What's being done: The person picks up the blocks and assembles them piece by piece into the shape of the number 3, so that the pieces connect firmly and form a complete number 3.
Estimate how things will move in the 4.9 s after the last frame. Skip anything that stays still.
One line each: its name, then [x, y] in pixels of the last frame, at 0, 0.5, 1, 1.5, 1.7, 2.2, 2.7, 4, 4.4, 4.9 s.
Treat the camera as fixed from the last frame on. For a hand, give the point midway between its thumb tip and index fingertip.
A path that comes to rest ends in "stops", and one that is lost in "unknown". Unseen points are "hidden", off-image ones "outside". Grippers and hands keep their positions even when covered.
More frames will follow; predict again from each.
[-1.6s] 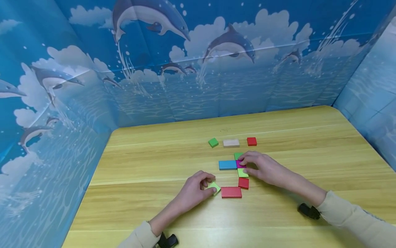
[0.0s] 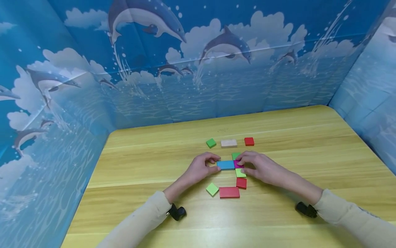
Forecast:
red square block: [249, 141] [249, 141] [249, 141] [249, 141] [249, 141] [249, 141] [249, 141] [243, 147] [240, 147] [236, 147]
right hand: [245, 169] [245, 169] [243, 168] [241, 164] [243, 160] [251, 148] [254, 142] [250, 146] [247, 146] [242, 146]

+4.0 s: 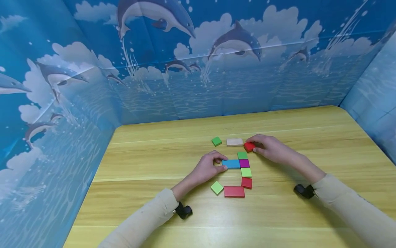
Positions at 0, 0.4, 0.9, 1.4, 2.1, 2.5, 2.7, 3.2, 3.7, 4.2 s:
red square block: [249, 147] [247, 146] [242, 146] [240, 147] stops
right hand: [257, 146] [254, 146] [249, 146] [247, 146] [246, 145] [246, 146] [246, 146] [246, 146] [249, 152] [249, 167]

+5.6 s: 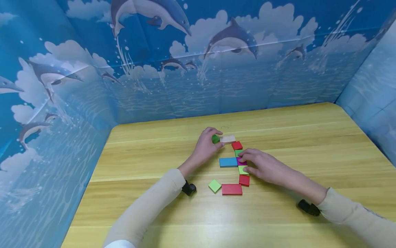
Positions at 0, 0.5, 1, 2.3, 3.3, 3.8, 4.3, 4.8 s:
beige rectangular block: [228, 139] [228, 139] [225, 135] [221, 144] stops
left hand: [230, 139] [232, 139] [230, 136] [225, 144] [226, 143] [225, 144] [218, 137] [220, 133]

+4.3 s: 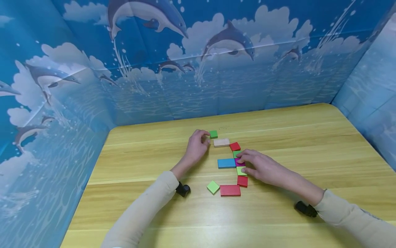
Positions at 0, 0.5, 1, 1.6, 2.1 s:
green square block: [213, 134] [213, 134] [211, 134] [206, 140] [208, 145]
left hand: [216, 138] [218, 134] [217, 135] [212, 141] [214, 147]

